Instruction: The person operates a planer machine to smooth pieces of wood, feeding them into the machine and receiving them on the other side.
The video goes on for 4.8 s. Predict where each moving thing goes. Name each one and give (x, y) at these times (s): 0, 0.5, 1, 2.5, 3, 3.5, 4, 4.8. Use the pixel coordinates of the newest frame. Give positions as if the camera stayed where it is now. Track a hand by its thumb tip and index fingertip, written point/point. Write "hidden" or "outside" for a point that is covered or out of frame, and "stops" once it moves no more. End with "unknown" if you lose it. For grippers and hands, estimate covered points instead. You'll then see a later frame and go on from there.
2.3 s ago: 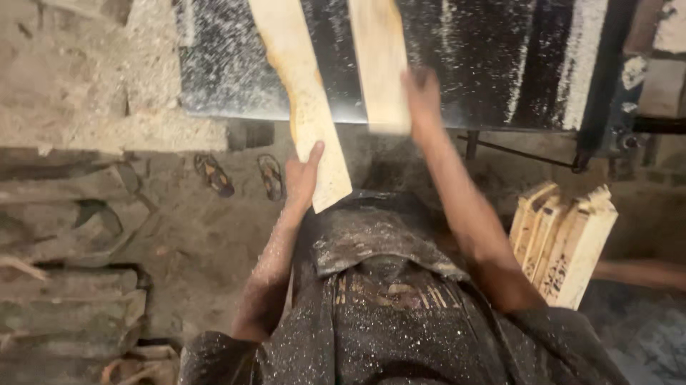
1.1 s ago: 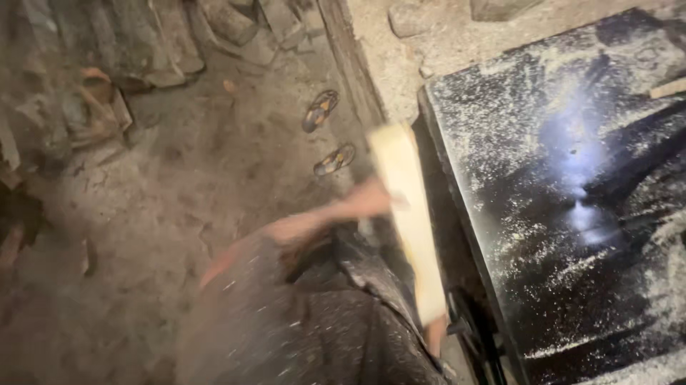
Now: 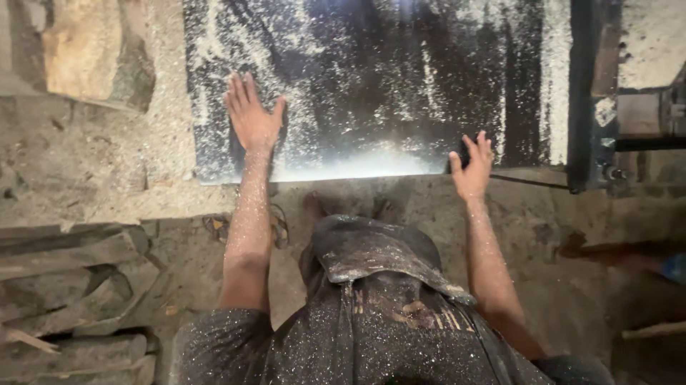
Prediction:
left hand: (283, 95)/(245, 74) (392, 156)/(392, 132) (265, 114)/(250, 99) (252, 90)/(236, 76) (251, 87)/(235, 74) stops
right hand: (450, 153)/(465, 137) (437, 137)/(443, 127) (416, 128)/(421, 122) (407, 93)/(414, 90) (408, 90)/(414, 87) stops

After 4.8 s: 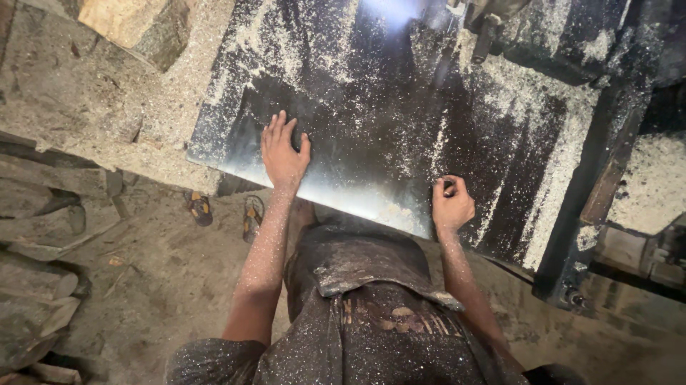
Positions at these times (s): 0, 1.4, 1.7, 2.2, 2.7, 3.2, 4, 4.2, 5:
pale plank with orange knot: hidden hidden hidden hidden (310, 24) (313, 14) (380, 147) (388, 209) hidden
left hand: (302, 135)/(292, 119) (344, 113)/(340, 93) (320, 138)/(316, 124) (311, 135)/(307, 124) (333, 60)/(274, 10) (324, 53)/(281, 10) (344, 127)/(350, 129) (368, 169)/(362, 166) (426, 291)/(437, 276)
right hand: (440, 180)/(446, 179) (438, 144)/(448, 144) (433, 173)/(439, 170) (423, 173)/(427, 173) (423, 168)/(426, 167) (416, 183)/(419, 180) (437, 251)/(437, 243) (460, 306)/(459, 300) (574, 324)/(575, 318)

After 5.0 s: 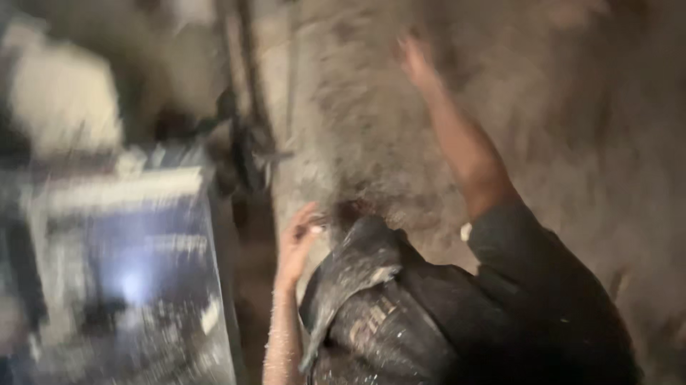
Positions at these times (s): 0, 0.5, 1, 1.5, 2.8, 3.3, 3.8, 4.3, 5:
left hand: (322, 229)/(318, 202) (228, 288)/(222, 278) (189, 286)/(159, 316) (310, 181)/(297, 162) (232, 274)/(224, 281) (258, 284)/(253, 275) (244, 306)/(237, 305) (237, 322)/(230, 322) (222, 319)/(218, 318)
right hand: outside (280, 161)/(276, 158) (256, 168)/(255, 164) (250, 97)/(247, 94) (180, 196)/(161, 185) (274, 279)/(267, 287) (253, 103)/(235, 82) (267, 97)/(257, 56) (267, 172)/(255, 164)

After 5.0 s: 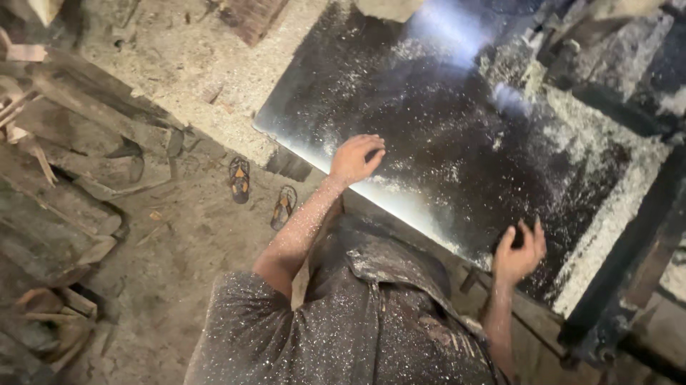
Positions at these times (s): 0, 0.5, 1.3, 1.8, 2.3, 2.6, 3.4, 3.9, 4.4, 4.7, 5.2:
left hand: (382, 153)/(381, 147) (382, 152)/(381, 147) (384, 152)/(385, 147) (389, 145)/(388, 127) (407, 150)/(403, 129) (414, 149)/(411, 128) (422, 144)/(420, 120) (421, 145)/(420, 122) (427, 137)/(427, 115) (433, 143)/(432, 120) (474, 128)/(466, 92)
right hand: (513, 232)/(524, 223) (513, 221)/(521, 215) (508, 203)/(531, 195) (503, 202)/(522, 191) (510, 201)/(528, 192) (516, 202)/(534, 193) (512, 199)/(535, 190) (514, 201)/(535, 192) (518, 198)/(537, 190) (519, 199)/(535, 190) (534, 154)/(547, 144)

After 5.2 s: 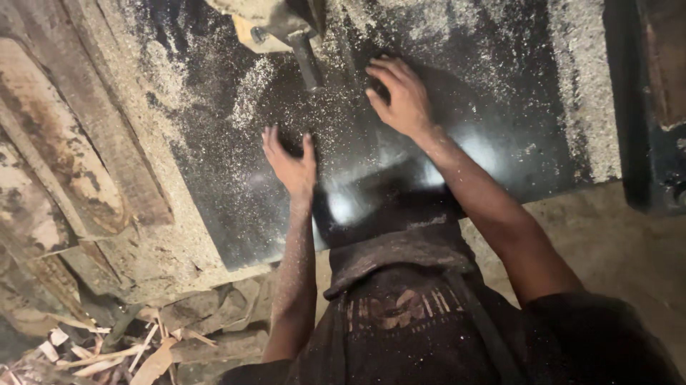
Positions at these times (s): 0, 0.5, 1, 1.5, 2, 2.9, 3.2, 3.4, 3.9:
thick log with yellow cut face: (268, 24) (304, 24) (291, 50) (295, 99) (305, 132) (303, 101) (254, 10) stops
long plank with rounded orange tip: hidden hidden hidden hidden hidden (382, 131) (346, 145) (250, 226) hidden
left hand: (307, 134)/(270, 124) (289, 45)/(272, 59) (311, 86)/(266, 53) (326, 148)/(275, 119) (335, 200)/(291, 171) (308, 147)/(267, 135) (343, 170)/(315, 152) (322, 259)/(303, 243) (177, 322)/(170, 322)
right hand: (368, 91)/(371, 68) (294, 39)/(312, 0) (308, 91)/(328, 42) (312, 152)/(330, 101) (328, 203)/(346, 156) (425, 183)/(428, 183) (398, 216)/(400, 211) (330, 240)/(331, 226) (352, 194)/(357, 188)

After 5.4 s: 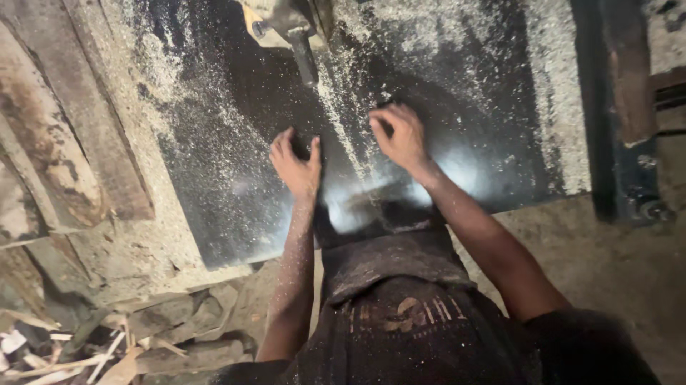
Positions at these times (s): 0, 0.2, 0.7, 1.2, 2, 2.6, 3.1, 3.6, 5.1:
thick log with yellow cut face: (281, 19) (281, 19) (304, 4) (302, 9) (316, 139) (321, 178) hidden hidden outside
long yellowish plank with dark specks: hidden hidden hidden hidden hidden (375, 176) (336, 161) (201, 145) (98, 21)
left hand: (317, 137)/(287, 126) (326, 78)/(262, 61) (326, 34)/(278, 12) (330, 48)/(271, 21) (352, 206)/(303, 173) (384, 268)/(364, 240) (253, 126)/(222, 99) (213, 166)/(194, 152) (263, 69)/(221, 56)
right hand: (373, 119)/(371, 113) (361, 42)/(357, 42) (324, 22)/(329, 8) (323, 46)/(323, 21) (340, 203)/(357, 164) (442, 240)/(471, 200) (451, 260)/(449, 222) (282, 180)/(278, 149) (299, 33)/(301, 35)

